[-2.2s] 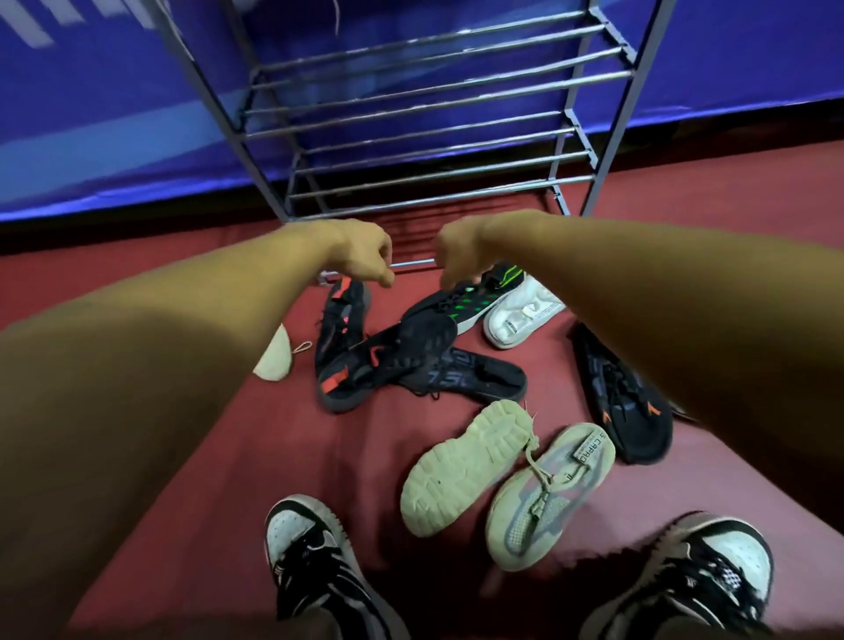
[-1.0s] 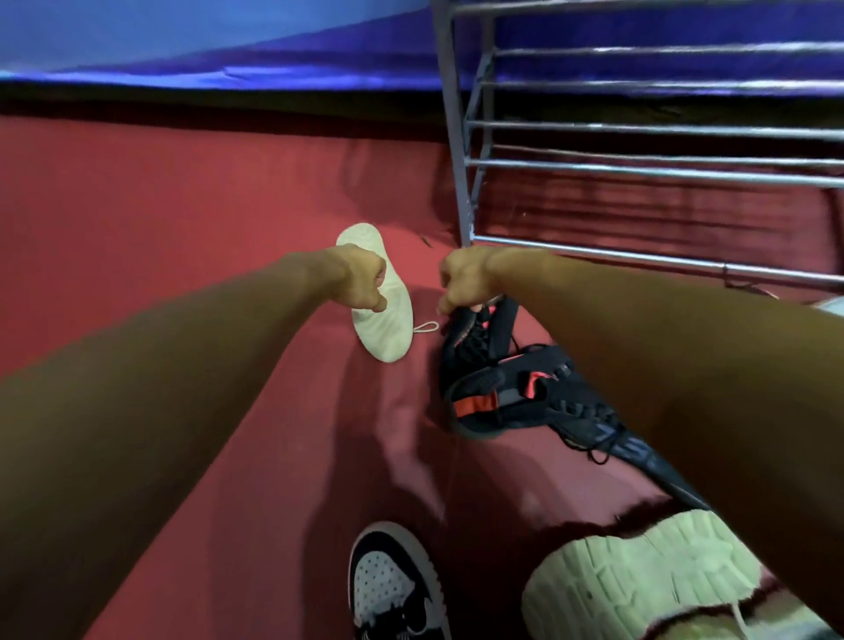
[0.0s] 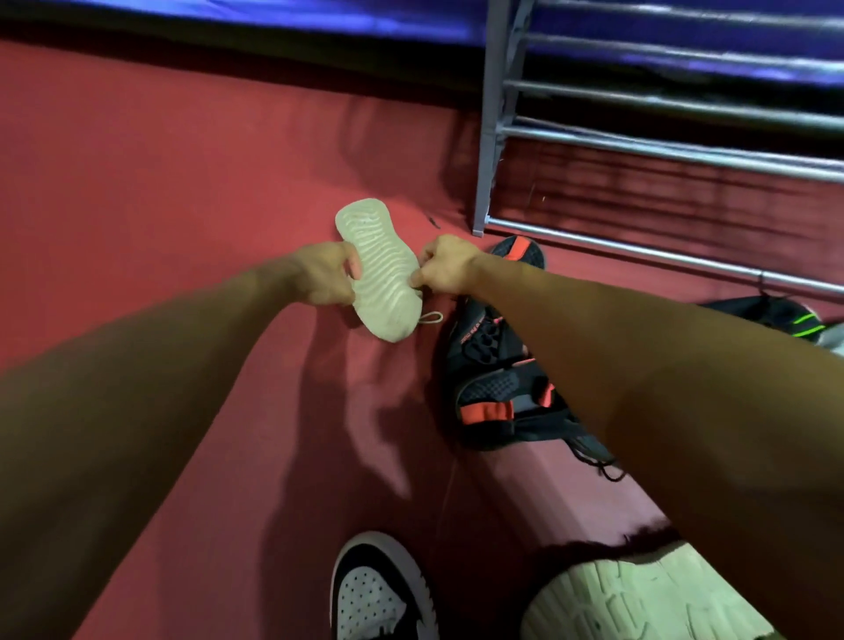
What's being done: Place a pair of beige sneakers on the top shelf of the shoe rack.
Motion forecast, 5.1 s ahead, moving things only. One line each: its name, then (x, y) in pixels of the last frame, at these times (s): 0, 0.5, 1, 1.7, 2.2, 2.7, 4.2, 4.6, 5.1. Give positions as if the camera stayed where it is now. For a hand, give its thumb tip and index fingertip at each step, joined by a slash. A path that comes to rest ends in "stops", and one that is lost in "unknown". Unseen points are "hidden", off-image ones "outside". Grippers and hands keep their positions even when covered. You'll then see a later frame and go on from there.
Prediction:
beige knit sneaker: (381, 269) (445, 228) (814, 138) outside outside outside hidden hidden hidden
left hand: (345, 301)/(355, 282) (391, 264)/(423, 214) outside unknown
right hand: (413, 287)/(419, 287) (515, 207)/(538, 232) unknown

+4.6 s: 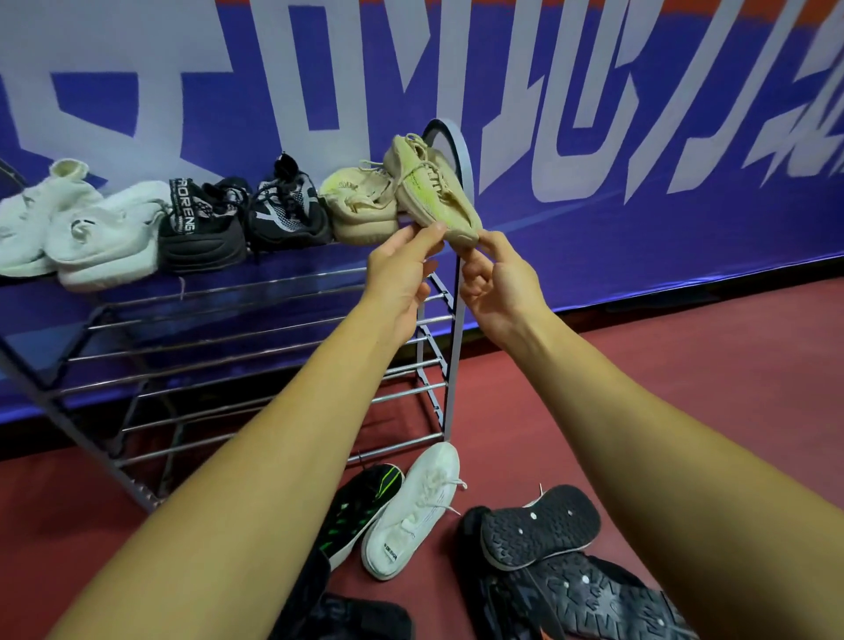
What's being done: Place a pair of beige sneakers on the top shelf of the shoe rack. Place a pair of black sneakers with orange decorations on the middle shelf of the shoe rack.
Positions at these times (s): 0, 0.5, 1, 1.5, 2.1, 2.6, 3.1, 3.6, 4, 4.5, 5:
black sneaker with orange heel strap: (301, 594) (301, 594) (301, 594) (301, 594) (301, 594) (301, 594) outside (175, 552) (106, 454) (69, 385) (73, 364)
left hand: (444, 227)/(443, 228) (438, 215)/(438, 231) (377, 308)/(376, 317) (269, 418)/(253, 422) (178, 570)/(170, 557) outside/(170, 633) (162, 637)/(175, 615) (130, 450)/(142, 472) (116, 446)/(151, 451) (79, 408)/(84, 406) (60, 400)/(66, 409)
right hand: (471, 240)/(456, 238) (469, 226)/(452, 229) (437, 305)/(427, 304) (324, 402)/(326, 406) (191, 564)/(217, 549) (199, 630)/(209, 611) (205, 604)/(218, 593) (212, 480)/(219, 488) (158, 390)/(178, 416) (116, 381)/(133, 399) (98, 389)/(107, 394)

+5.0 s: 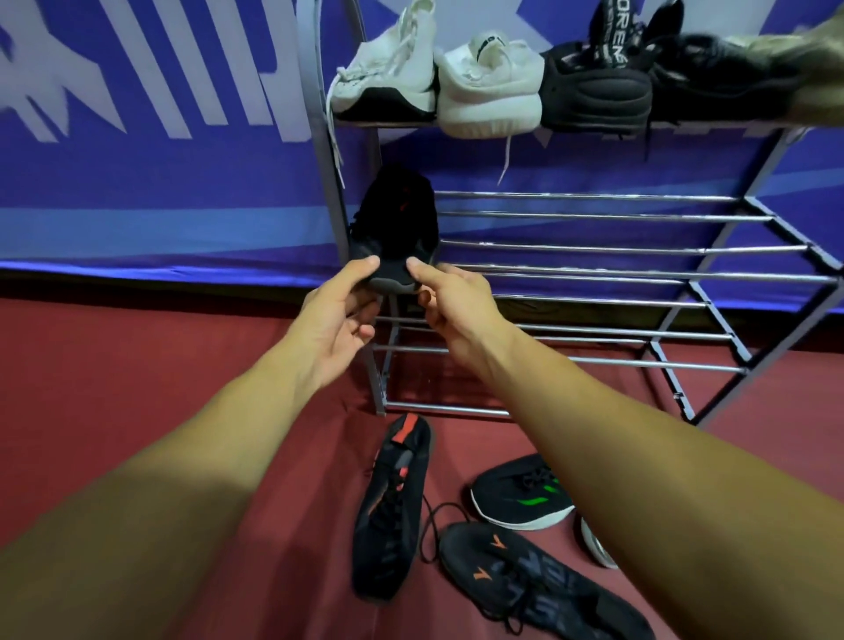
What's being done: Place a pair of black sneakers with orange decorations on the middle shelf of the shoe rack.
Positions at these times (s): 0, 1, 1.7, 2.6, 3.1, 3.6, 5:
black sneaker with orange heel strap: (392, 505) (392, 505) (390, 496) (453, 492) (551, 460) (560, 365) (513, 237)
left hand: (382, 265)/(382, 276) (402, 396)/(393, 412) (380, 496)/(368, 484) (438, 454)/(427, 467) (504, 380)/(495, 392) (480, 325)/(482, 341) (463, 303)/(470, 313)
right hand: (408, 264)/(414, 272) (425, 417)/(433, 428) (404, 481)/(426, 465) (456, 475)/(461, 463) (545, 426)/(542, 391) (556, 322)/(551, 318) (515, 252)/(526, 273)

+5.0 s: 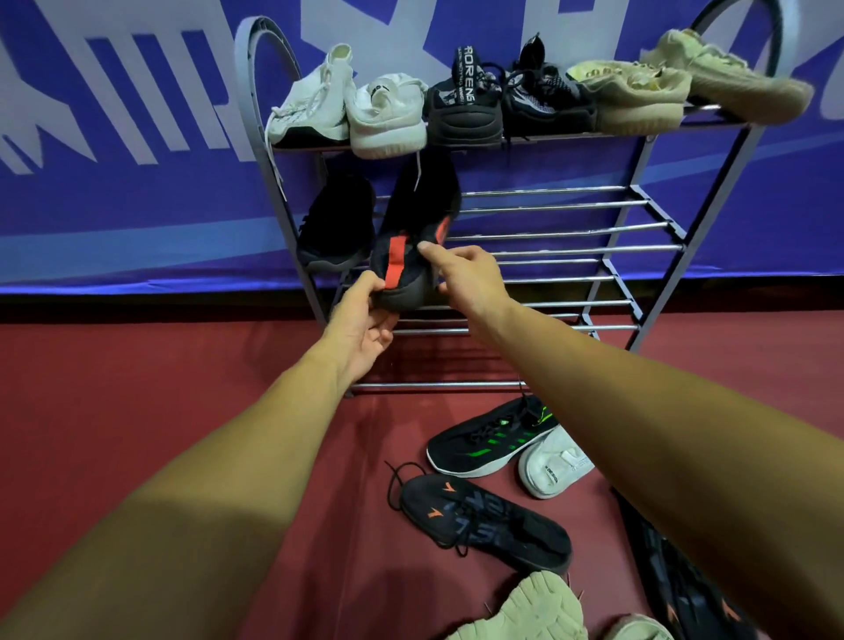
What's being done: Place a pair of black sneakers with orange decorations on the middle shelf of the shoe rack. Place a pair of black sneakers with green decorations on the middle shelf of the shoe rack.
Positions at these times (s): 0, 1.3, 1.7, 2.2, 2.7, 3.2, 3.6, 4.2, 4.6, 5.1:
black sneaker with green stripes: (491, 437) (491, 437) (491, 437) (491, 437) (494, 421) (496, 425) (487, 426) (495, 384) (491, 329) (478, 312)
left hand: (388, 285)/(395, 293) (416, 291)/(415, 306) (473, 356)/(463, 365) (475, 414)/(461, 406) (471, 435)/(459, 422) (458, 441)/(447, 437) (451, 437)/(443, 430) (444, 375)/(447, 371) (429, 346)/(432, 336) (424, 333)/(427, 324)
right hand: (422, 242)/(437, 258) (439, 314)/(453, 309) (501, 371)/(516, 371) (501, 408)/(511, 399) (509, 447)/(503, 424) (513, 431)/(504, 422) (509, 423)/(507, 419) (531, 366)/(523, 358) (536, 323)/(544, 327) (509, 317)/(527, 332)

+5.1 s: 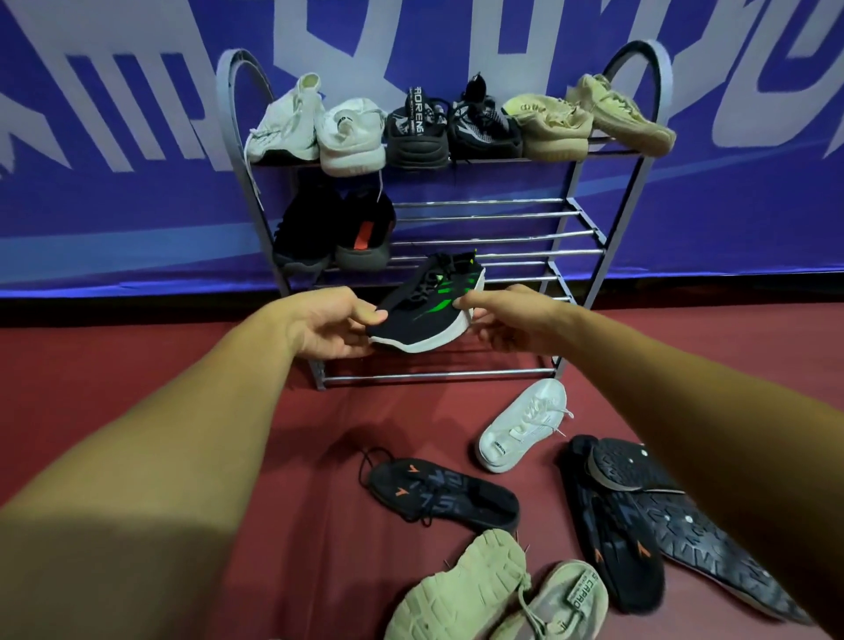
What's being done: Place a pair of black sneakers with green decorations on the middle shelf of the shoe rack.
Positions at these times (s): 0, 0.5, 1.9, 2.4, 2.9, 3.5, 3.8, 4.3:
black sneaker with green stripes: (429, 305) (427, 250) (417, 231) stops
white sneaker with dark sole: (633, 466) (633, 466) (633, 466) (633, 466) (633, 466) (647, 458) (644, 462) (591, 426)
left hand: (385, 323)/(387, 316) (405, 283)/(403, 278) (417, 265)/(413, 274) (516, 363)/(499, 368) (590, 423)/(575, 419) (637, 466)/(617, 436) (631, 489)/(611, 446) (600, 426)/(569, 425)
right hand: (453, 308)/(468, 320) (451, 262)/(455, 270) (441, 283)/(447, 296) (559, 390)/(564, 395) (646, 452)/(650, 447) (648, 488)/(642, 452) (646, 476)/(640, 444) (616, 446)/(606, 415)

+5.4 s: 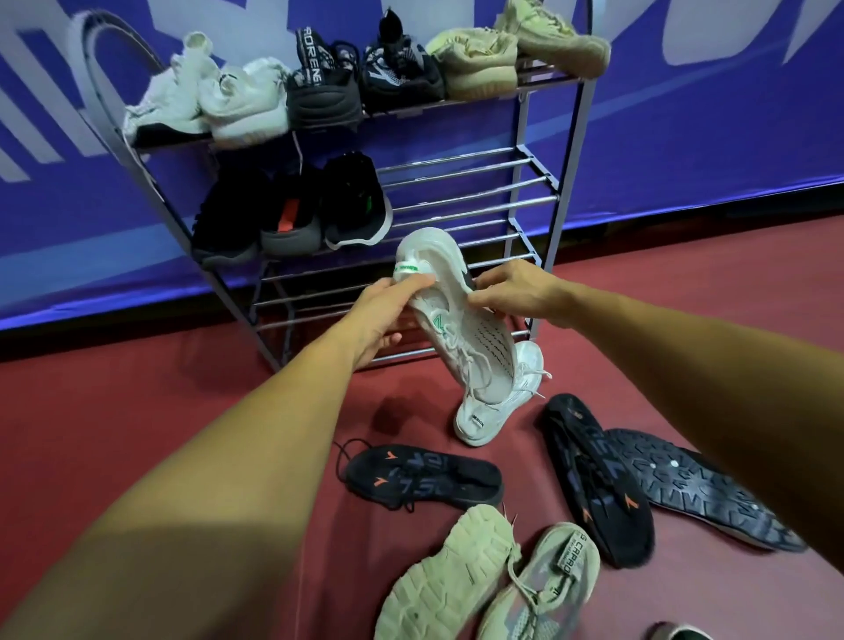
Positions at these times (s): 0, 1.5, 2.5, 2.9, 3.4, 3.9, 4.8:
white sneaker with dark sole: (455, 314) (459, 443) stops
black sneaker with green stripes: (699, 488) (699, 488) (691, 489) (661, 439) (567, 380) (502, 333) (430, 253)
left hand: (438, 274)/(428, 287) (631, 398)/(608, 384) (653, 454)/(649, 433) (619, 409)/(622, 392) (498, 330)/(506, 319) (431, 271)/(422, 280) (392, 210)/(394, 223)
right hand: (470, 302)/(470, 312) (667, 429)/(671, 421) (710, 476)/(704, 453) (663, 440)/(660, 426) (534, 368)/(555, 358) (452, 325)/(477, 312) (454, 285)/(451, 295)

